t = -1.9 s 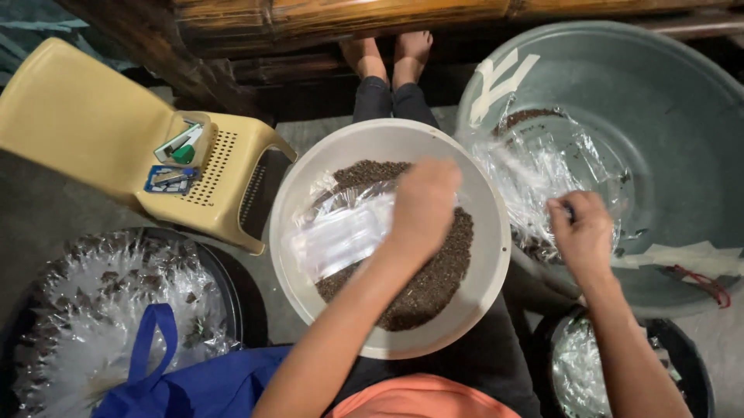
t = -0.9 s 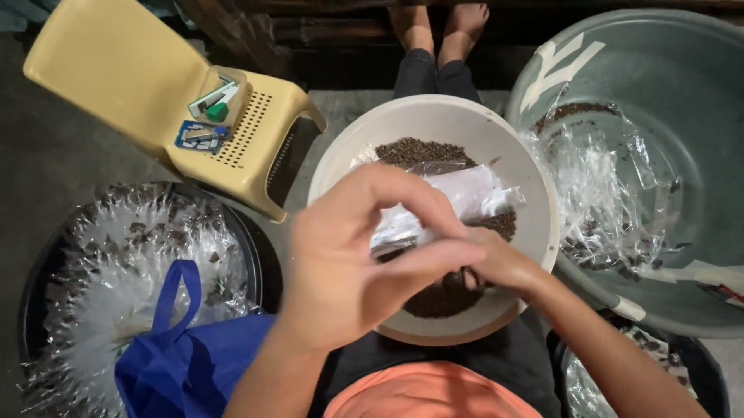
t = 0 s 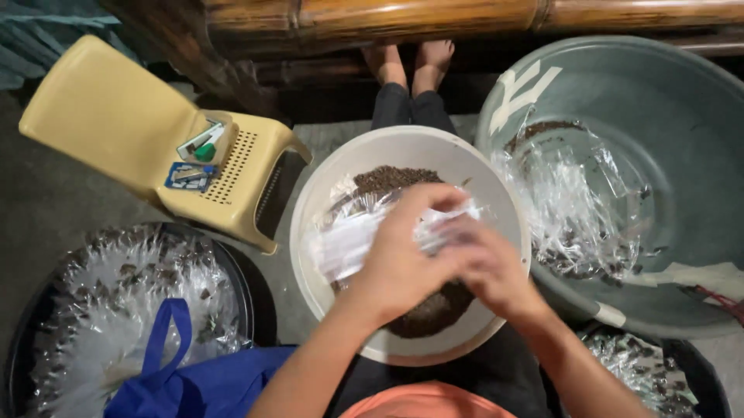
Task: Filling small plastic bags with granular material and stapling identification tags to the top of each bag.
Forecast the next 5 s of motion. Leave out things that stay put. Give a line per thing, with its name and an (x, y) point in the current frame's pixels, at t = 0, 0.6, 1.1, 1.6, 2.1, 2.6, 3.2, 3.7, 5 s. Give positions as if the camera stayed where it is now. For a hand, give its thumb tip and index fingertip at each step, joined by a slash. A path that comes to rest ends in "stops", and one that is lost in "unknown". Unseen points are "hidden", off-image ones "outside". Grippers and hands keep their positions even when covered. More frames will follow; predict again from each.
small blue scoop: (463, 238) (473, 232) (481, 228) (456, 279) (449, 250) (444, 224) (473, 234) hidden (476, 242)
small clear plastic bag: (448, 230) (439, 242) (441, 240) (392, 224) (573, 204) hidden hidden hidden hidden
small clear plastic bag: hidden hidden hidden hidden hidden (426, 232) (439, 270) (439, 226) (439, 240)
left hand: (490, 252)/(460, 191) (430, 237)/(447, 219) (431, 247)/(421, 230) (360, 168)/(360, 174) (478, 223)/(481, 221) (424, 236)/(418, 224) (441, 273)/(427, 266) (457, 211)/(434, 191) (437, 229)/(444, 219)
right hand: (443, 250)/(437, 241) (465, 235)/(453, 231) (450, 236)/(445, 236) (433, 264)/(434, 264) (598, 210)/(590, 210) (430, 235)/(425, 236) (477, 209)/(470, 231) (427, 258)/(430, 254) (449, 240)/(454, 231)

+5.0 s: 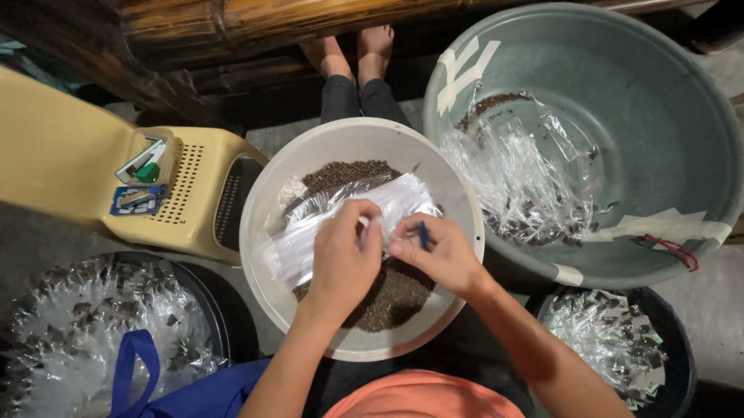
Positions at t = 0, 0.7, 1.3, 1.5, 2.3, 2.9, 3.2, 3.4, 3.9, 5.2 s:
small blue scoop: (423, 236) (435, 259) (522, 210) (429, 218) (425, 225) hidden hidden hidden (435, 230) (452, 228)
small clear plastic bag: (385, 239) (369, 214) hidden hidden hidden hidden hidden hidden hidden hidden
small clear plastic bag: hidden hidden (422, 185) (412, 205) (399, 282) (405, 227) (374, 230) (378, 257) (388, 240) hidden
left hand: (379, 230)/(384, 219) (320, 158)/(332, 172) (435, 183)/(431, 178) (419, 188)/(420, 178) (410, 278)/(395, 264) (421, 243)/(410, 224) (352, 195)/(358, 193) (371, 232)/(380, 206) (386, 248)/(383, 230) (396, 208)/(400, 210)
right hand: (396, 238)/(401, 227) (411, 254)/(412, 251) (532, 182)/(507, 199) (419, 211)/(409, 218) (426, 200)/(422, 221) (414, 238)/(406, 232) (447, 259)/(411, 268) (405, 266)/(398, 238) (396, 237)/(397, 226) (458, 199)/(443, 209)

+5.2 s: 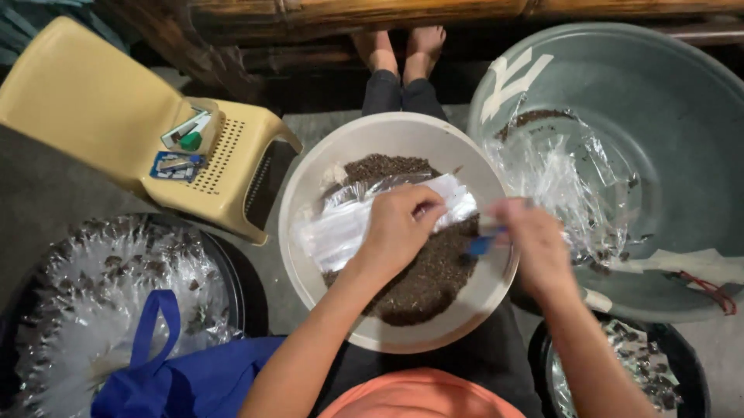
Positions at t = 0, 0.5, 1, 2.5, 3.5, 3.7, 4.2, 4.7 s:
small blue scoop: (494, 235) (466, 237) (441, 239) (471, 214) (570, 217) (584, 218) (461, 228) (419, 258)
small clear plastic bag: (443, 206) (431, 214) (418, 276) (449, 255) (432, 211) (568, 169) hidden hidden
small clear plastic bag: hidden hidden hidden hidden hidden hidden (458, 214) (391, 250)
left hand: (442, 207)/(446, 210) (417, 215)/(429, 208) (423, 273)/(403, 261) (433, 245)/(453, 243) (381, 149)/(391, 154) (462, 193)/(457, 195) (451, 208)/(465, 212) (378, 237)/(349, 219)
right hand: (506, 206)/(486, 215) (401, 238)/(404, 255) (444, 215)/(436, 235) (463, 215)/(454, 221) (477, 253)/(475, 252) (564, 210)/(566, 214) (457, 219)/(451, 249) (411, 254)/(422, 271)

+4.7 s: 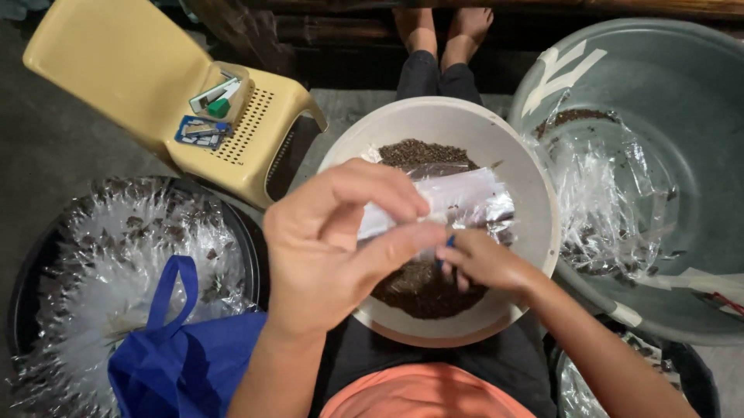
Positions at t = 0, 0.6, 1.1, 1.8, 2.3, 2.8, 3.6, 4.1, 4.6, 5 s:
small blue scoop: (446, 252) (558, 209) (540, 215) (521, 221) (540, 234) (594, 244) (472, 213) (488, 230) (556, 216) (630, 201)
small clear plastic bag: (428, 243) (498, 244) (511, 221) (490, 237) (485, 242) (528, 176) hidden hidden hidden hidden
small clear plastic bag: hidden hidden hidden hidden hidden hidden (473, 247) (463, 265) (476, 223) (525, 219)
left hand: (442, 231)/(414, 209) (498, 265)/(482, 240) (506, 257)/(501, 239) (476, 227)/(492, 230) (493, 252)/(493, 227) (493, 165)/(485, 161) (479, 245)/(471, 227) (469, 281)/(447, 274) (505, 211)/(485, 197) (472, 241)/(483, 249)
right hand: (438, 246)/(448, 266) (573, 204)/(542, 206) (573, 214)/(539, 205) (498, 211)/(507, 213) (508, 234)/(510, 237) (568, 232)/(570, 237) (448, 236)/(442, 230) (496, 208)/(483, 227) (456, 262)/(454, 257) (595, 187)/(586, 211)

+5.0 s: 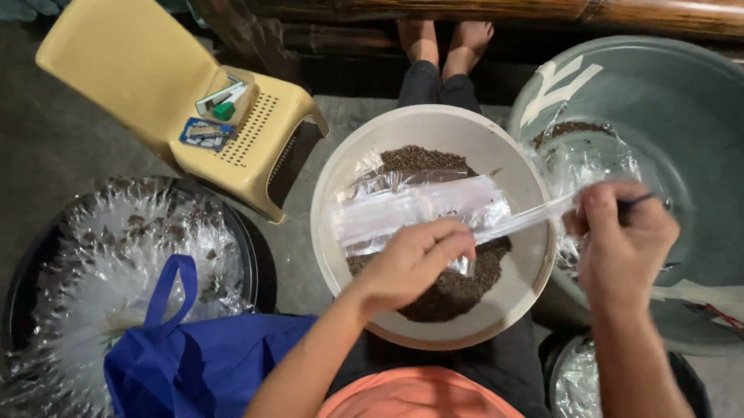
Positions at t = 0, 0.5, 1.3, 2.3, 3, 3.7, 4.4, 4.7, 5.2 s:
small blue scoop: (622, 206) (493, 221) (474, 269) (481, 262) (475, 254) (488, 237) (506, 237) (586, 205) (608, 209)
small clear plastic bag: (521, 221) (467, 251) (418, 236) hidden hidden hidden hidden hidden hidden
small clear plastic bag: hidden hidden hidden hidden (475, 223) (495, 213) (475, 286) (502, 246) (531, 227)
left hand: (470, 241)/(480, 250) (456, 252)/(469, 242) (378, 206)/(393, 202) (396, 234)/(390, 236) (474, 224)/(478, 203) (497, 215)/(507, 208) (488, 275)/(470, 269) (507, 252)/(494, 220) (502, 250)/(499, 224)
right hand: (588, 192)/(579, 215) (479, 229)/(480, 225) (448, 265)/(447, 261) (488, 234)/(474, 228) (480, 238)/(473, 246) (486, 234)/(471, 237) (514, 210)/(500, 230) (578, 207)/(554, 206) (586, 201)/(560, 218)

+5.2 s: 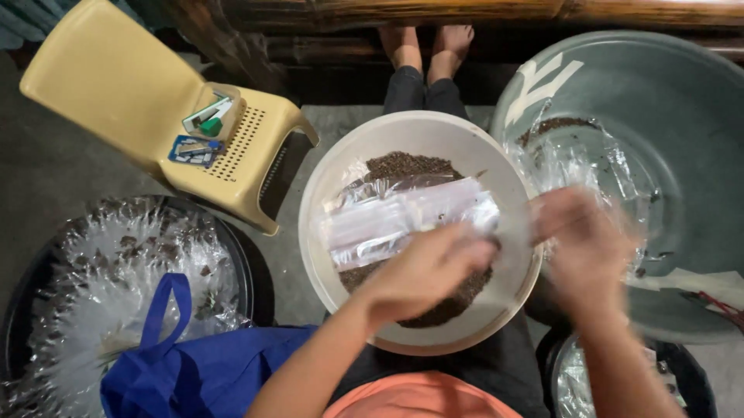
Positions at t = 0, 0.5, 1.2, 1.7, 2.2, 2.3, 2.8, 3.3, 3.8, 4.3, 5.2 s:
small blue scoop: (585, 209) (606, 211) (468, 277) (500, 264) (669, 245) (662, 241) (535, 248) (525, 241) (514, 233) (509, 204) (459, 246)
small clear plastic bag: (513, 230) (506, 228) (429, 285) (448, 276) (657, 153) (646, 171) hidden hidden hidden hidden hidden
small clear plastic bag: hidden hidden hidden hidden hidden hidden (497, 206) (455, 263) (475, 269) (486, 186) (437, 263)
left hand: (483, 255)/(482, 228) (446, 231)/(455, 235) (429, 292)/(413, 263) (442, 299)/(445, 275) (508, 176)/(502, 178) (502, 211)/(508, 217) (499, 213)/(504, 213) (463, 243)/(430, 222) (493, 268)/(475, 239) (499, 198)/(484, 155) (460, 235)/(420, 217)
right hand: (565, 201)/(541, 219) (557, 205)/(557, 217) (441, 270)/(443, 272) (460, 262)/(471, 239) (642, 232)/(640, 243) (645, 236)/(647, 244) (550, 228)/(530, 220) (452, 255)/(450, 267) (532, 208)/(516, 228) (489, 208)/(483, 194) (456, 234)/(457, 263)

